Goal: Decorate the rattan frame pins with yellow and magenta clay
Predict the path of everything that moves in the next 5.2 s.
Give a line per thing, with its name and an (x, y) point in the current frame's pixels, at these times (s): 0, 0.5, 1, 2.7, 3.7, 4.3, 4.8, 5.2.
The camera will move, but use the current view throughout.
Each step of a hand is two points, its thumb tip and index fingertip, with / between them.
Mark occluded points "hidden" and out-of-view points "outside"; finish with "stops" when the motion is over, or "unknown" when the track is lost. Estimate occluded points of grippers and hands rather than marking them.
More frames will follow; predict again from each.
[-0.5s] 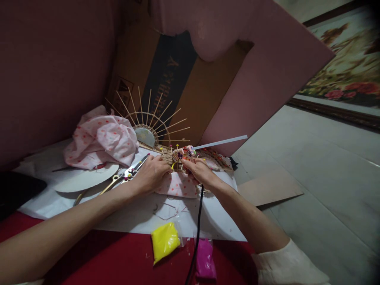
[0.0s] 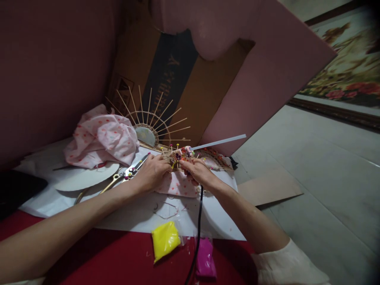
floral-patterned hot glue gun: (185, 154) (185, 156) (187, 160) hidden (231, 172) (230, 203) (235, 221) (235, 221)
left hand: (168, 170)/(171, 174) (168, 170)/(171, 175) (168, 170)/(171, 175) (168, 170)/(170, 176) (167, 170)/(170, 173) (167, 169)/(170, 173) (167, 160)/(168, 162) (168, 154)/(173, 156)

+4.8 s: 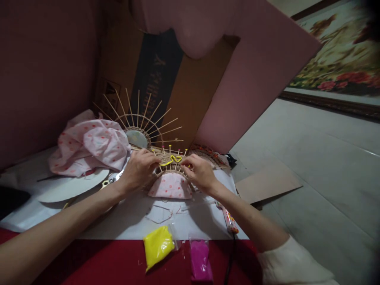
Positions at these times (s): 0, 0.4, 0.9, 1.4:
left hand: (158, 163)/(160, 165) (159, 157)/(164, 158) (160, 149)/(165, 151) (163, 147)/(166, 148)
right hand: (184, 166)/(182, 167) (175, 161)/(174, 162) (174, 163)/(170, 163) (173, 164)/(169, 163)

